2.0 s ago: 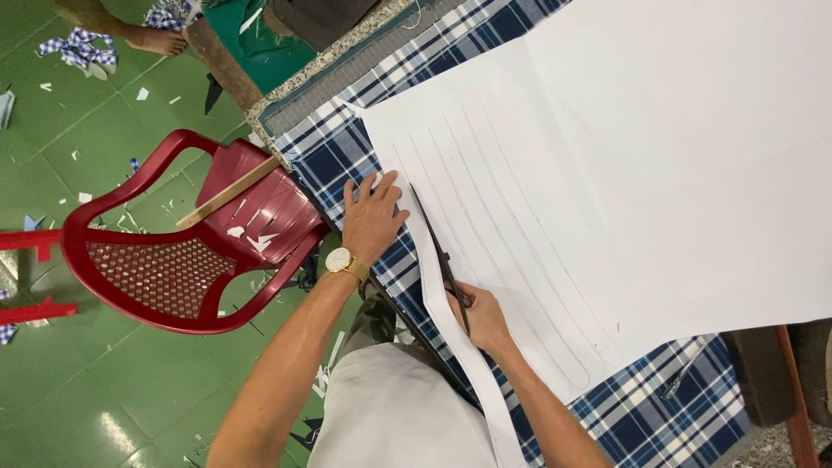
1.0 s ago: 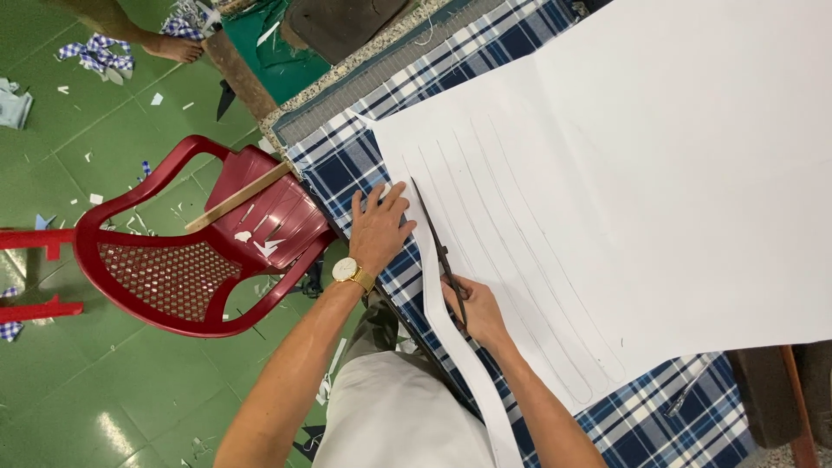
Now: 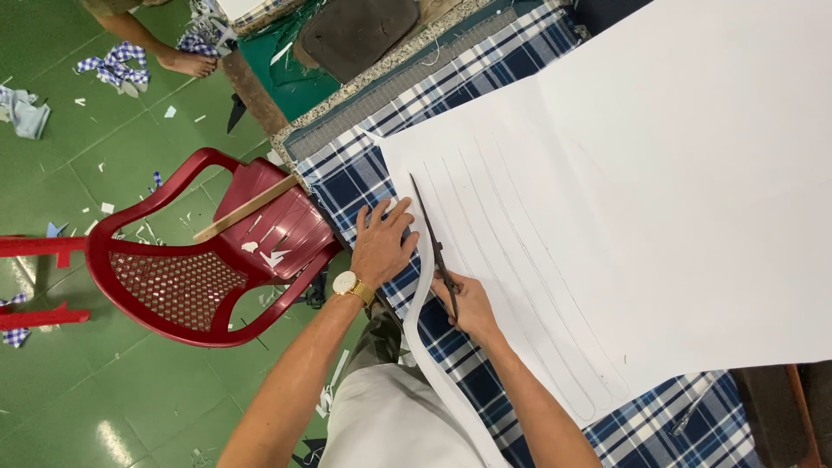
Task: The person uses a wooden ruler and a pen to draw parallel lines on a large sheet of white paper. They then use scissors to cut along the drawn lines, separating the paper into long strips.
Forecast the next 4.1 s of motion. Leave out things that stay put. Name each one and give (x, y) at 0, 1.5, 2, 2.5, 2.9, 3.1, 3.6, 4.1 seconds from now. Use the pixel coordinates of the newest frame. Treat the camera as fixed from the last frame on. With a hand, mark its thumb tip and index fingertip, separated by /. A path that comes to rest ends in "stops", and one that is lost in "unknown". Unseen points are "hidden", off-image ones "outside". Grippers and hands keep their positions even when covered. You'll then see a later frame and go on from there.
black tailor's scissors: (435, 247) (420, 211) (439, 218) (687, 426) outside (684, 458) outside outside
long white paper strip: (412, 322) (411, 309) (463, 330) (464, 328) (459, 321) (460, 322) (501, 361) (621, 249)
left hand: (416, 233)/(412, 224) (409, 236)/(412, 226) (408, 238)/(410, 225) (424, 260)/(419, 236) (439, 238)/(408, 207) (439, 239)/(398, 201) (423, 251)/(426, 248) (571, 151)/(564, 159)
right hand: (428, 281)/(433, 277) (412, 236)/(418, 243) (431, 261)/(437, 251) (647, 441)/(651, 434) outside (645, 467)/(647, 462) outside outside

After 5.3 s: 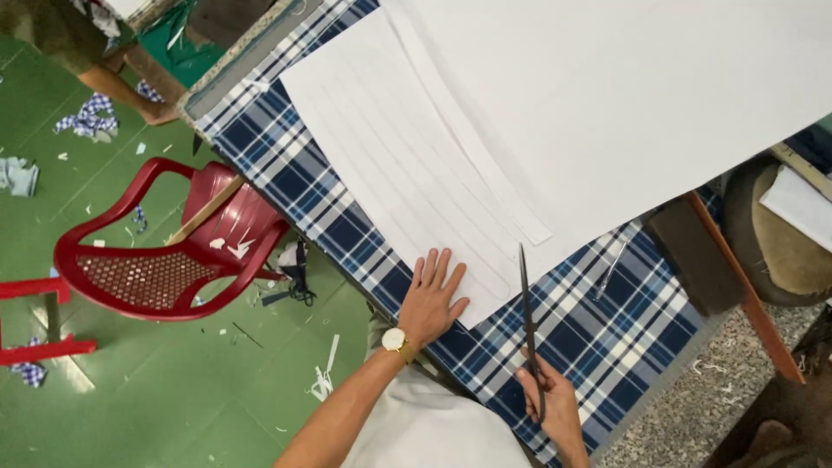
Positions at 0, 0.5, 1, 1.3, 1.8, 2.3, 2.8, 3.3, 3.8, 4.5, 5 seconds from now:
black tailor's scissors: (529, 330) (509, 356) (511, 357) (530, 368) (546, 372) (537, 360) stops
left hand: (469, 299)/(464, 264) (457, 276)/(433, 236) (458, 280)/(426, 245) (460, 301)/(428, 263) stops
right hand: (520, 370)/(523, 349) (517, 401)/(511, 375) (519, 398)/(516, 379) (549, 413)/(541, 387) (573, 414)/(561, 389) (560, 403)/(561, 380) (557, 404)/(557, 381) (560, 404)/(562, 385) (561, 408)/(563, 387) (556, 407)/(561, 390) (552, 410)/(558, 391)

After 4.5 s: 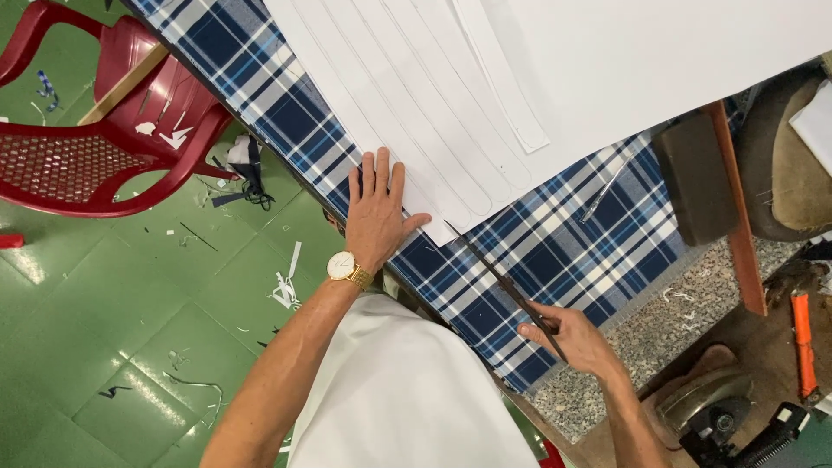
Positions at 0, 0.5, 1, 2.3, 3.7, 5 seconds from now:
black tailor's scissors: (507, 286) (507, 285) (506, 285) (498, 280) (485, 267) (469, 252)
left hand: (432, 216)/(400, 165) (432, 215)/(401, 166) (433, 215)/(400, 166) (433, 216)/(401, 166) (434, 216)/(400, 166) (406, 198)/(393, 182)
right hand: (522, 329)/(528, 312) (518, 332)/(526, 313) (514, 329)/(520, 312) (507, 323)/(514, 306) (491, 303)/(497, 288) (476, 291)/(480, 281)

